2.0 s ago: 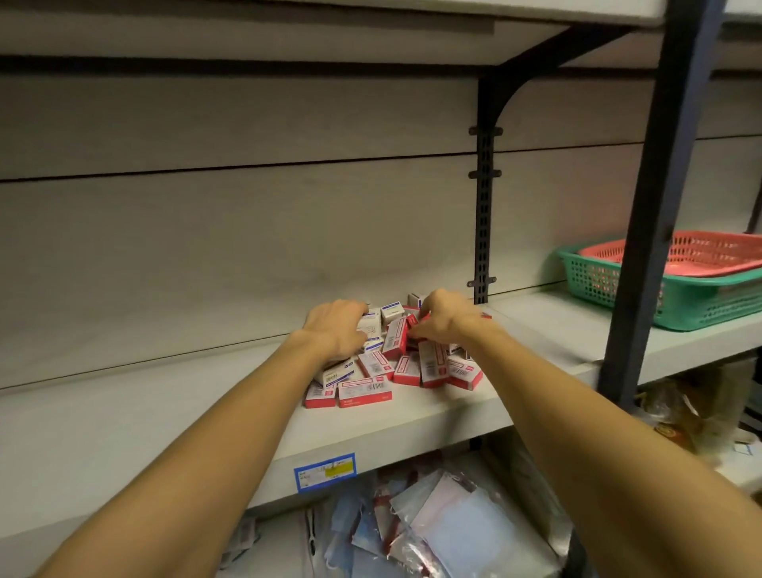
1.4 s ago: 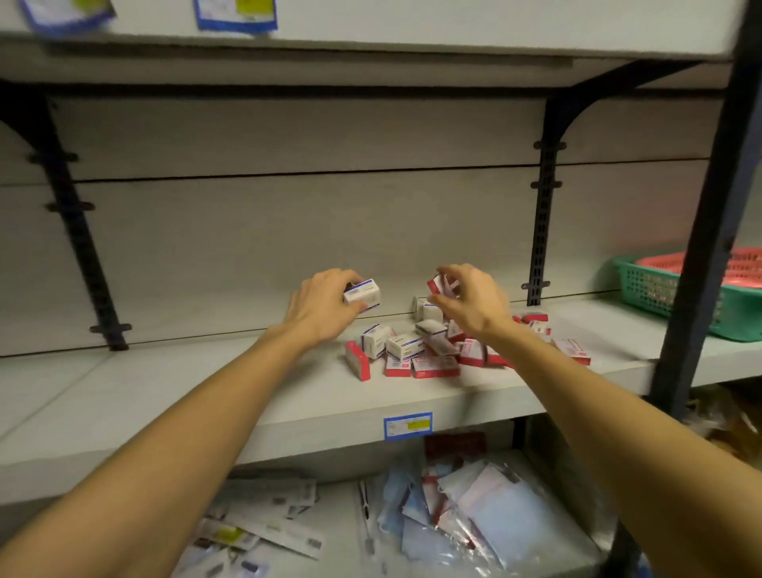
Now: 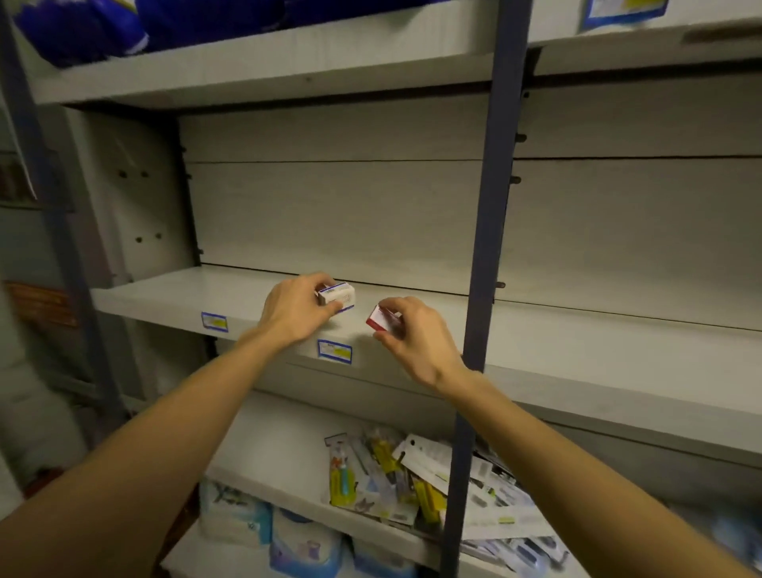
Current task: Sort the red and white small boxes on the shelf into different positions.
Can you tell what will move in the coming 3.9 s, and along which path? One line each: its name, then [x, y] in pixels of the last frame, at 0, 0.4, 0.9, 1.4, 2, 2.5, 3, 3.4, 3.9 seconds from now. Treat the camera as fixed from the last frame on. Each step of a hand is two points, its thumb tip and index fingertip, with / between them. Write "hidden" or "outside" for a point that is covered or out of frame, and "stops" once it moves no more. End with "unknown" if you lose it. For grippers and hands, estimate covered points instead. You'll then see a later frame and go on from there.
white and blue small box: [338, 296] [354, 307] stops
red and white small box: [383, 319] [387, 302] [359, 268] [272, 285] stops
left hand: [340, 304]/[334, 283] [351, 308]/[349, 297] [337, 275]/[332, 293] [258, 275]/[257, 270] [253, 273]/[253, 258] [322, 298]/[325, 276] [633, 366]/[624, 306] outside outside
right hand: [377, 332]/[381, 302] [382, 309]/[386, 297] [353, 278]/[359, 269] [264, 284]/[284, 272] [277, 282]/[297, 259] [346, 298]/[360, 261] [711, 427]/outside outside outside

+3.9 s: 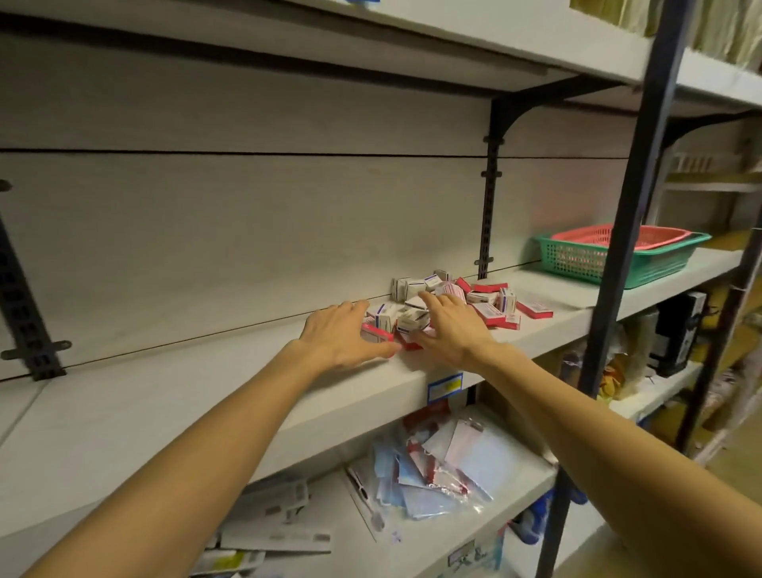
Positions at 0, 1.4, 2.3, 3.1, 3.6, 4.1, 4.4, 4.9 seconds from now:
red and white small box: [377, 331] [164, 426] hidden outside outside outside outside outside
white and blue small box: [412, 319] [285, 342] outside outside stops
left hand: [401, 349]/[369, 312] [194, 456]/[161, 375] unknown
right hand: [409, 330]/[420, 288] [264, 370]/[292, 320] outside outside outside outside outside outside/[103, 494]

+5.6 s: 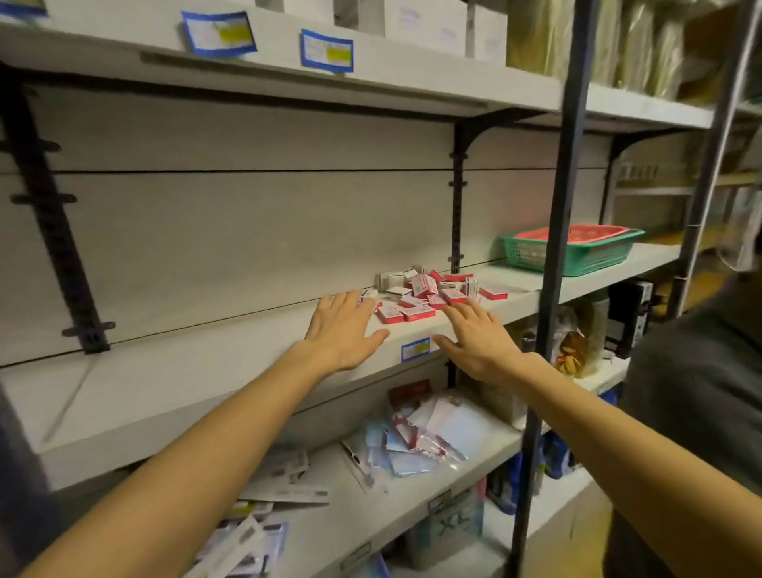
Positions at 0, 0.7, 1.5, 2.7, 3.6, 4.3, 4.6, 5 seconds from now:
red and white small box: [424, 285] [424, 285] [422, 274] outside outside outside outside outside
white and blue small box: [470, 288] [475, 277] [479, 268] outside outside outside stops
left hand: [388, 329]/[372, 306] [433, 285]/[422, 267] [444, 285]/[422, 260] outside outside outside outside outside
right hand: [432, 333]/[441, 302] [452, 279]/[463, 264] [467, 274]/[477, 256] outside outside outside outside outside

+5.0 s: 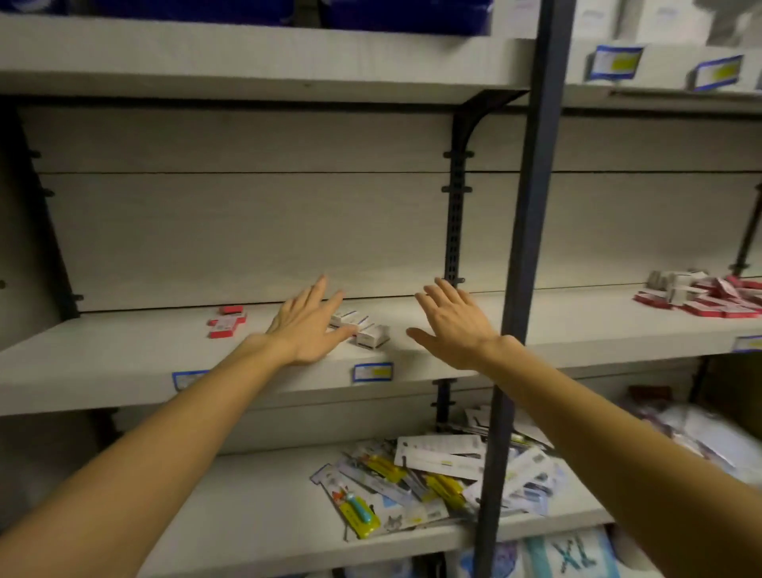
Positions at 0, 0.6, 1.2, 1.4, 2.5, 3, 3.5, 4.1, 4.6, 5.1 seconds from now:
red and white small box: [728, 288] [728, 288] [728, 288] [728, 288] [730, 289] [728, 272] [673, 278] [520, 340] [330, 368] [240, 337]
red and white small box: hidden hidden hidden hidden [744, 286] outside [715, 265] [639, 317] [424, 328] [297, 331]
left hand: [356, 323]/[342, 285] [692, 341]/[664, 289] outside/[752, 278] outside/[743, 273] [741, 295]/[729, 274] [741, 281]/[720, 260] [694, 293]/[661, 268] [563, 354]/[507, 319] [374, 371]/[312, 346] [269, 339]/[223, 318]
right hand: [407, 325]/[417, 289] outside outside outside [745, 281]/[743, 274] [753, 277]/[758, 248] [709, 273]/[713, 244] [632, 334]/[637, 274] [417, 349]/[419, 283] [287, 342]/[293, 307]

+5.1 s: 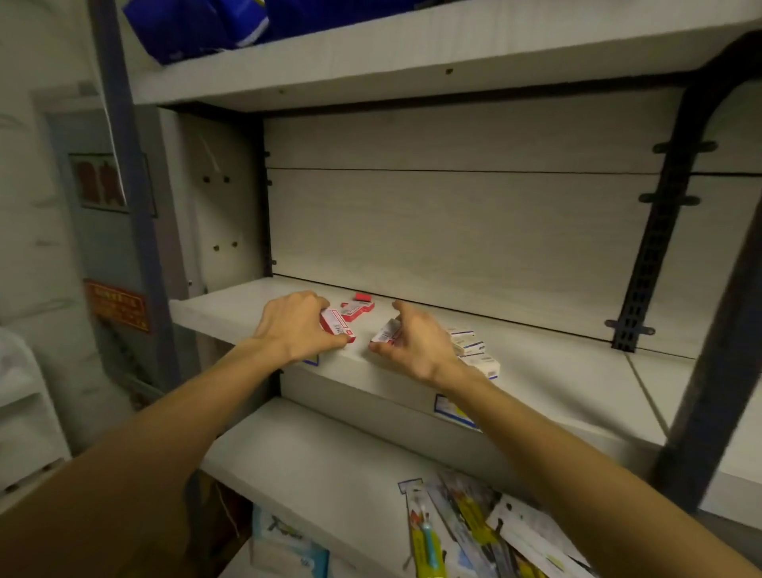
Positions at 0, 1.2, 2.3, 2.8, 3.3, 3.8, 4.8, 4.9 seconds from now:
red and white small box: [387, 334] hidden hidden hidden hidden hidden [358, 318] [358, 318]
left hand: [356, 334]/[329, 303] [397, 331]/[395, 284] outside outside outside outside outside outside
right hand: [371, 342]/[392, 308] [423, 336]/[439, 297] outside outside outside outside outside outside

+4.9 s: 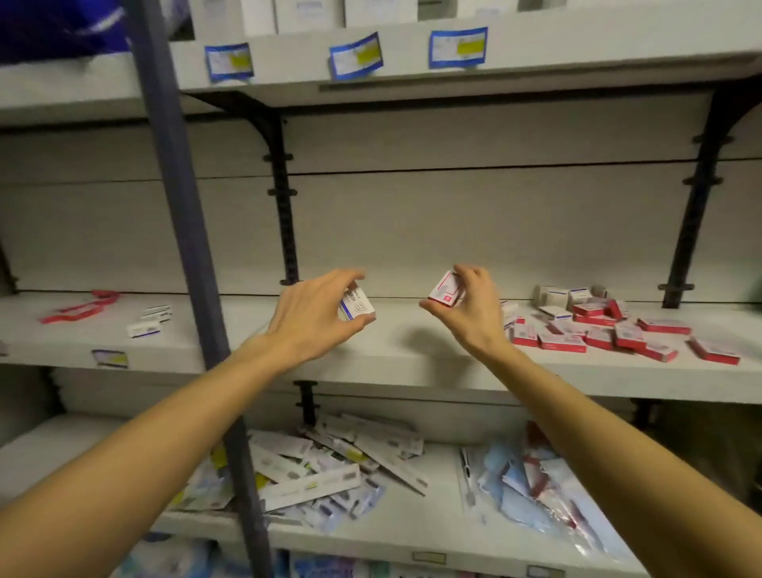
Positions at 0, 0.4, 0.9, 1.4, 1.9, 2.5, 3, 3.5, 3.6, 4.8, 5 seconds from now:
white and blue small box: [356, 304] [118, 346] [58, 344] [132, 305] [135, 308] [135, 308] [135, 308] [135, 308] [135, 308] hidden hidden
red and white small box: [446, 288] [235, 335] [137, 335] [171, 306] [117, 274] [60, 300] [17, 305] outside outside hidden hidden
left hand: [377, 312]/[365, 273] [148, 354]/[127, 306] [77, 352]/[53, 307] [138, 308]/[125, 278] [89, 284]/[93, 280] [61, 292]/[70, 290] [60, 291]/[71, 272] [77, 335]/[102, 314] [104, 355]/[134, 331] [581, 331]/[588, 300] [635, 339]/[632, 308]
right hand: [422, 302]/[454, 268] [202, 356]/[232, 307] [110, 356]/[136, 311] [155, 315]/[182, 297] [100, 285]/[137, 265] [49, 306]/[81, 292] [70, 304]/[99, 278] [104, 354]/[125, 327] [145, 365]/[174, 327] [648, 351]/[676, 330] [680, 345]/[714, 323]

